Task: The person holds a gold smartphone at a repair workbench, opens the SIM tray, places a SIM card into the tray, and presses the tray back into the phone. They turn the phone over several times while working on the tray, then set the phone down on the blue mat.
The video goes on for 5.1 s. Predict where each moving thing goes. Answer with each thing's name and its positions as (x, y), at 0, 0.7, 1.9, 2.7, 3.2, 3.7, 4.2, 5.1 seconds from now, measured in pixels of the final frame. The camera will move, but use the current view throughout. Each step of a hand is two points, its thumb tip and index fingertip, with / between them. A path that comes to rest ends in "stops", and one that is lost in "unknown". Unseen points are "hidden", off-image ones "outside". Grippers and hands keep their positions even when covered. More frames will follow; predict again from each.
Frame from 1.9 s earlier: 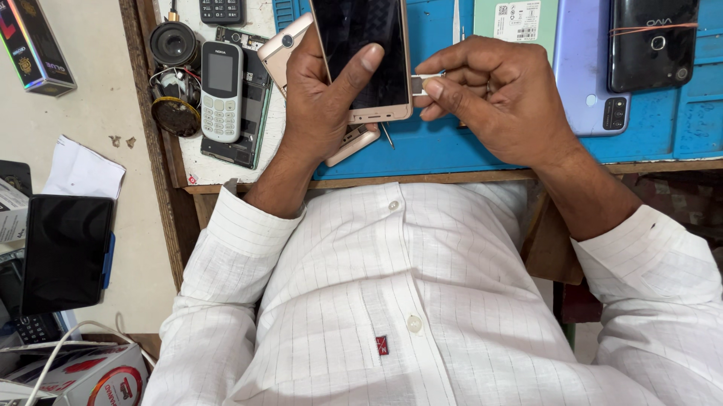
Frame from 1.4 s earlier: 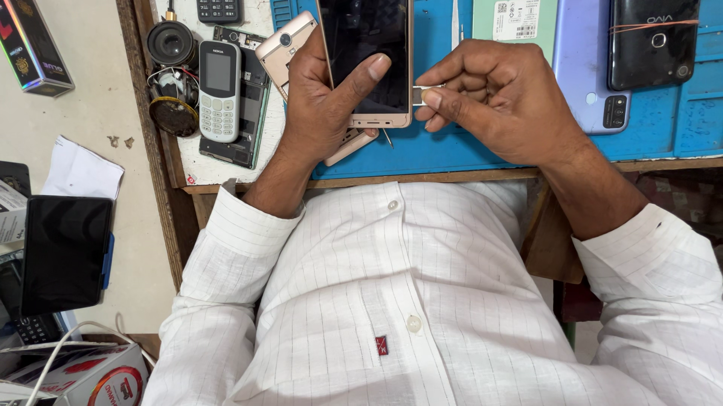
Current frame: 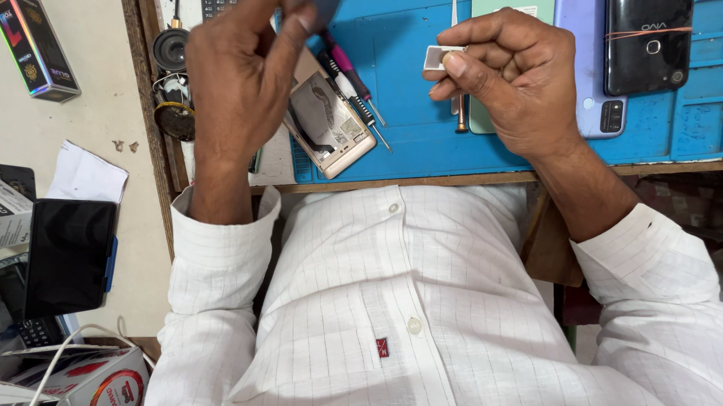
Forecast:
gold ASUS smartphone: (316, 9) (384, 60) (403, 65) (388, 71) (393, 83) (389, 93) (361, 44) (362, 44)
SIM tray with card: (444, 59) (461, 24) (464, 37) (472, 23) (457, 46) (458, 47) (478, 32) (455, 57)
left hand: (301, 17)/(298, 5) (358, 44)/(386, 44) (381, 69)/(391, 67) (366, 60)/(379, 6) (371, 69)/(398, 26) (368, 100)/(397, 31) (358, 95)/(352, 4) (329, 28)/(357, 19)
right hand: (456, 59)/(450, 42) (478, 26)/(468, 19) (480, 33)/(475, 29) (476, 29)/(488, 17) (476, 53)/(461, 50) (464, 57)/(474, 52) (495, 30)/(506, 24) (479, 48)/(476, 35)

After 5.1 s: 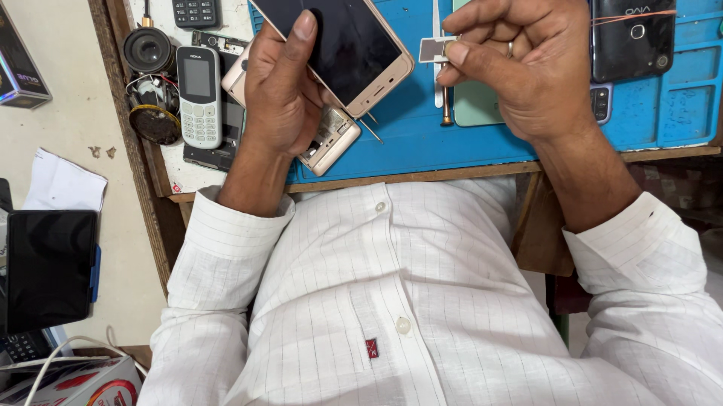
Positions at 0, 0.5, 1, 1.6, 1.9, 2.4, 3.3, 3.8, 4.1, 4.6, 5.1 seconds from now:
gold ASUS smartphone: (339, 39) (344, 43) (336, 50) (341, 51) (346, 48) (349, 46) (350, 50) (347, 57) stops
SIM tray with card: (436, 50) (432, 59) (429, 80) (429, 93) (429, 90) (425, 73) (416, 89) (408, 107) stops
left hand: (303, 23)/(333, 13) (322, 50)/(334, 40) (327, 76)/(320, 91) (336, 74)/(344, 61) (337, 72)/(345, 63) (327, 45)/(342, 37) (327, 31)/(351, 19) (328, 44)/(354, 23) (328, 46)/(351, 26) (328, 49)/(355, 30) (324, 50)/(346, 34)
right hand: (460, 40)/(456, 26) (455, 55)/(456, 45) (449, 80)/(446, 70) (448, 89)/(443, 82) (445, 81)/(438, 63) (443, 91)/(440, 55) (418, 99)/(425, 76) (410, 119)/(412, 92) (406, 117)/(408, 95) (413, 125)/(420, 104) (405, 121)/(412, 98)

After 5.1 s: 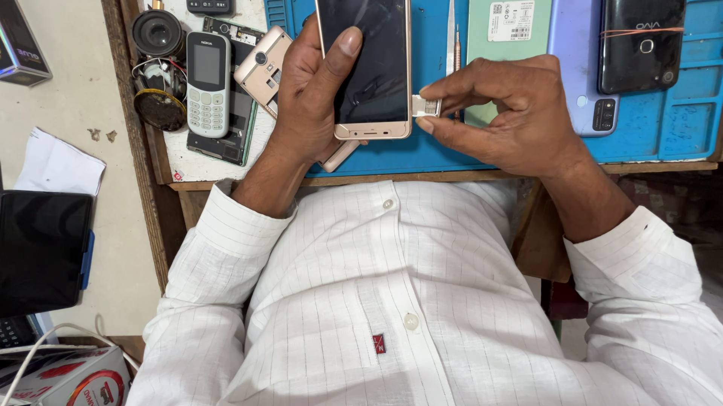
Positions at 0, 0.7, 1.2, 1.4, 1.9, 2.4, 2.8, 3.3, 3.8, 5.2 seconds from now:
gold ASUS smartphone: (367, 56) (375, 60) (359, 52) (358, 51) (368, 54) (370, 53) (371, 54) (365, 53) (367, 54) (349, 59)
SIM tray with card: (426, 107) (434, 114) (422, 98) (425, 92) (431, 100) (431, 107) (433, 103) (426, 102) (426, 102) (416, 107)
left hand: (348, 42)/(369, 28) (358, 48)/(382, 28) (338, 39)/(360, 19) (337, 39)/(354, 15) (350, 47)/(365, 23) (355, 55)/(369, 26) (356, 52)/(368, 29) (350, 50)/(365, 17) (352, 49)/(365, 29) (335, 57)/(337, 38)
right hand: (423, 119)/(431, 97) (428, 127)/(430, 102) (432, 124)/(426, 82) (441, 85)/(433, 80) (442, 92)/(443, 90) (443, 99)/(444, 100) (443, 95)/(444, 93) (436, 96)/(437, 97) (432, 95)/(433, 98) (429, 105)/(430, 106)

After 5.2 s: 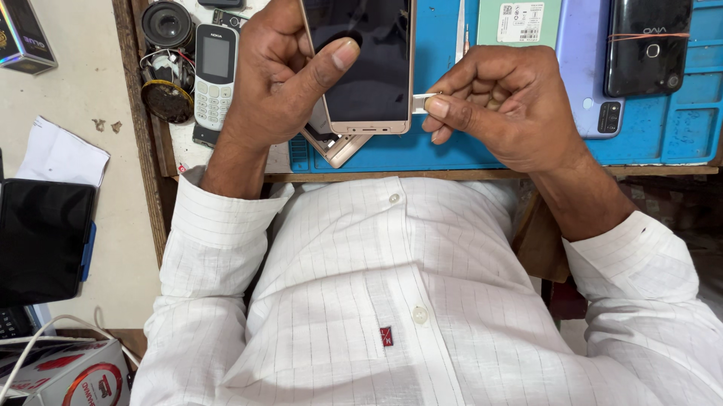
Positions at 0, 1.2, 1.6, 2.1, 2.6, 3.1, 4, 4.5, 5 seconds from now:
gold ASUS smartphone: (361, 54) (355, 56) (356, 46) (379, 8) (357, 40) (390, 54) (401, 69) (398, 67) (394, 68)
SIM tray with card: (426, 104) (427, 94) (445, 65) (455, 48) (471, 38) (482, 24) (476, 43) (474, 47) (463, 53)
left hand: (349, 52)/(350, 33) (345, 35)/(367, 17) (329, 25)/(369, 16) (365, 32)/(364, 23) (342, 18)/outside (372, 49)/outside (376, 63)/(408, 15) (372, 62)/(405, 13) (371, 69)/(399, 15)
right hand: (440, 102)/(440, 103) (432, 105)/(443, 98) (467, 63)/(465, 66) (477, 49)/(474, 43) (496, 35)/(488, 35) (491, 38)/(499, 32) (506, 39)/(479, 47) (500, 40)/(475, 50) (457, 70)/(459, 53)

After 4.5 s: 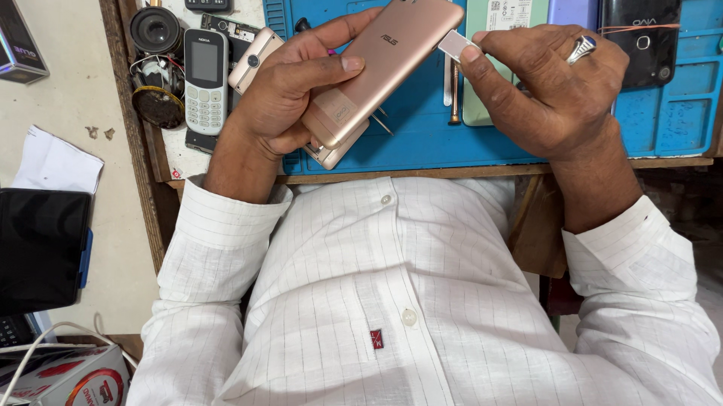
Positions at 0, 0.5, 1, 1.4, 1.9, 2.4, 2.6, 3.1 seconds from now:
gold ASUS smartphone: (383, 68) (380, 68) (375, 57) (389, 58) (396, 56) (401, 55) stops
SIM tray with card: (455, 46) (446, 52) (464, 31) (479, 15) (481, 9) (476, 18) stops
left hand: (356, 63)/(389, 13) (356, 70)/(383, 15) (355, 59)/(366, 0) (372, 68)/outside (381, 68)/outside (387, 72)/outside (387, 75)/outside (390, 81)/outside
right hand: (483, 38)/(456, 49) (441, 69)/(441, 53) (488, 34)/(484, 40) (502, 18)/(496, 28) (507, 14)/(501, 24) (496, 20)/(491, 31) stops

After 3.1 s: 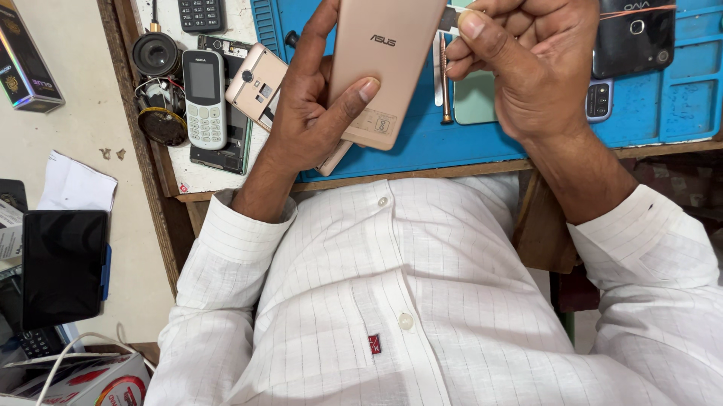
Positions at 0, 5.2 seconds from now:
gold ASUS smartphone: (383, 63) (447, 23)
SIM tray with card: (452, 19) (422, 79)
right hand: (475, 22)/(471, 28) (425, 72)/(425, 67)

